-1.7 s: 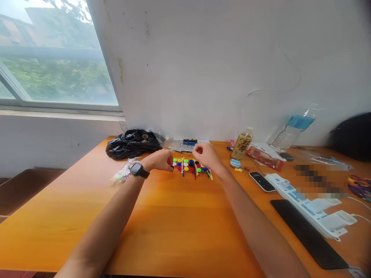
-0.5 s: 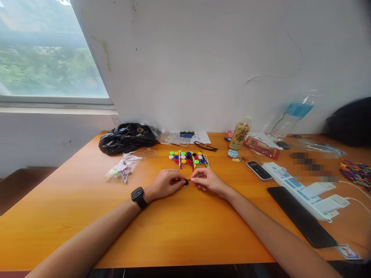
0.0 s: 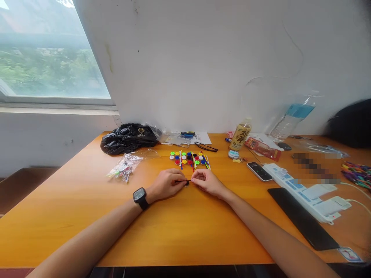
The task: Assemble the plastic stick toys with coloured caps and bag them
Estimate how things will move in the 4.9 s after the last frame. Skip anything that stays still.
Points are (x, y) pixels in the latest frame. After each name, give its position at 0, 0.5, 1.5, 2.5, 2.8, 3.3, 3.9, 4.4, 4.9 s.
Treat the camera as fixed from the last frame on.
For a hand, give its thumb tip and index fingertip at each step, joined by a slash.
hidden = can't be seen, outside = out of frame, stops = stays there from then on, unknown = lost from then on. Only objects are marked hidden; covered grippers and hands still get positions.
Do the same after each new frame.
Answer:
black round cap: (187, 184) (187, 183) (186, 183) (186, 183) (186, 183) (186, 183) (186, 183) (185, 183) (173, 184)
black arrow stick: (189, 181) (189, 180) (187, 183) (187, 183) (187, 183) (187, 183) (186, 182) (185, 182) (173, 183)
red round cap: hidden hidden hidden hidden hidden hidden (169, 167) (165, 163) (159, 159)
red arrow stick: hidden hidden hidden hidden hidden hidden hidden (170, 159) (174, 151)
left hand: (186, 182)/(189, 184) (188, 188)/(189, 188) (170, 171)/(179, 162) (177, 171)/(187, 166) (177, 170)/(183, 169) (178, 170)/(183, 170) (176, 168)/(177, 168) (171, 163)/(173, 163) (168, 157)/(168, 158)
right hand: (190, 180)/(192, 181) (189, 181)/(191, 183) (199, 165)/(200, 174) (197, 168)/(199, 176) (197, 168)/(199, 175) (197, 168)/(198, 176) (189, 187)/(190, 185) (188, 185)/(188, 185) (184, 193)/(179, 176)

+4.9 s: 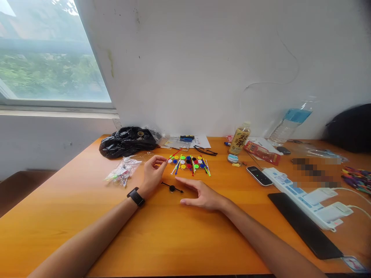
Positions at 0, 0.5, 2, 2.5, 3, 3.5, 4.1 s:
black round cap: (172, 188) hidden (158, 179) stops
black arrow stick: (172, 188) hidden (157, 179) stops
red round cap: (158, 163) (182, 184) (187, 186) stops
red arrow stick: (173, 155) (199, 170) (201, 169) (190, 181) (188, 182) (191, 184) (186, 185)
left hand: (168, 161)/(167, 162) (186, 186)/(186, 186) (188, 189)/(187, 181) (187, 187)/(189, 185) (188, 188)/(188, 187) (187, 189)/(187, 191) (188, 193)/(190, 183)
right hand: (183, 198)/(178, 180) (199, 167)/(198, 171) (199, 172)/(200, 173) (188, 184)/(188, 184) (187, 184)/(189, 185) (191, 181)/(192, 184) (195, 173)/(193, 178)

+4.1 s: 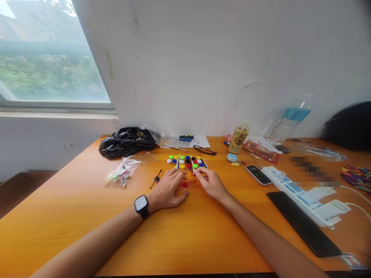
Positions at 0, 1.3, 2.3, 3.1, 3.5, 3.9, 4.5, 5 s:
black round cap: (157, 179) (161, 183) hidden (205, 178) (219, 169) stops
black arrow stick: (156, 178) (161, 185) hidden (204, 177) (219, 168) stops
red round cap: (184, 185) (184, 185) hidden (212, 179) (217, 179) (221, 178) (227, 177) (227, 177)
red arrow stick: (186, 184) (186, 184) (193, 180) (212, 179) (216, 178) (221, 178) (228, 177) (228, 177)
white round cap: (169, 161) (169, 161) (169, 161) (169, 161) (167, 165) (166, 168) (180, 184) (181, 185)
left hand: (187, 192)/(189, 182) (161, 169)/(160, 176) (183, 200)/(192, 191) (168, 172)/(171, 159) (170, 172)/(174, 164) (167, 171)/(168, 170) (176, 175)/(176, 175) (174, 176)/(172, 181)
right hand: (194, 172)/(192, 177) (202, 165)/(204, 177) (195, 180)/(195, 182) (210, 181)/(214, 184) (221, 171)/(225, 174) (217, 172)/(224, 175) (197, 184)/(193, 181) (188, 197)/(180, 186)

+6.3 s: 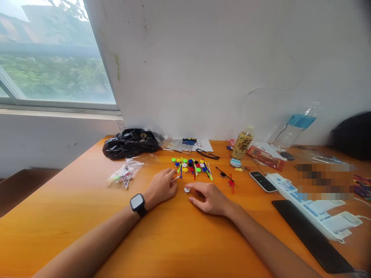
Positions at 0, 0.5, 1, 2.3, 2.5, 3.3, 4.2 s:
white arrow stick: (176, 178) (175, 179) (167, 182) (167, 180) (167, 181) (168, 179) (190, 184)
left hand: (172, 182)/(176, 180) (170, 180)/(175, 183) (165, 181)/(170, 182) (163, 175)/(166, 176) (163, 178)/(160, 179) (166, 178)/(163, 181) (188, 188)/(190, 188)
right hand: (192, 199)/(186, 190) (193, 198)/(186, 188) (191, 194)/(187, 187) (192, 195)/(188, 186) (194, 197)/(189, 190) (193, 196)/(187, 189) (192, 182)/(192, 181)

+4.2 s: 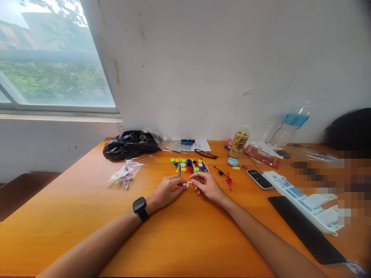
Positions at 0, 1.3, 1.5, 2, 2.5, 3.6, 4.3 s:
blue arrow stick: (180, 170) (180, 170) (180, 170) (180, 170) (179, 171) (175, 174) (174, 177)
left hand: (186, 186)/(189, 187) (185, 191)/(186, 193) (186, 195)/(187, 190) (173, 173)/(177, 170) (169, 178)/(182, 174) (171, 177)/(173, 180) (171, 177)/(169, 182)
right hand: (190, 180)/(190, 180) (188, 185)/(189, 186) (190, 181)/(191, 183) (201, 167)/(200, 179) (201, 168)/(200, 178) (197, 172)/(197, 181) (194, 179)/(195, 187)

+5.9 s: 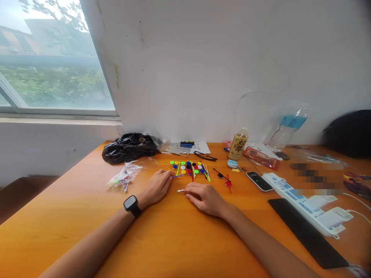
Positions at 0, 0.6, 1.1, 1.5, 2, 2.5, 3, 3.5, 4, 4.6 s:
white round cap: (187, 190) hidden hidden hidden hidden hidden (226, 190) stops
white arrow stick: (184, 191) (207, 190) (234, 190) (229, 190) stops
blue round cap: (175, 167) (175, 167) (175, 167) (175, 167) (175, 167) (177, 183) (177, 183) (178, 183) (177, 184) (184, 189)
blue arrow stick: (176, 177) (171, 174) (169, 171) (167, 169) (169, 169) (169, 175) (168, 176) (172, 179) (175, 179) (176, 181)
left hand: (172, 177)/(175, 180) (170, 175)/(173, 177) (170, 172)/(170, 177) (168, 172)/(169, 173) (168, 172)/(169, 175) (161, 173)/(166, 177) (161, 173)/(165, 179) (164, 176)/(169, 182) (174, 178)/(175, 184) (181, 184)/(182, 194)
right hand: (190, 195)/(182, 194) (197, 185)/(206, 192) (201, 177)/(209, 183) (197, 179)/(207, 186) (197, 179)/(205, 187) (197, 180)/(205, 187) (185, 205)/(177, 188) (184, 204)/(177, 191) (185, 199)/(181, 195) (187, 195)/(184, 189)

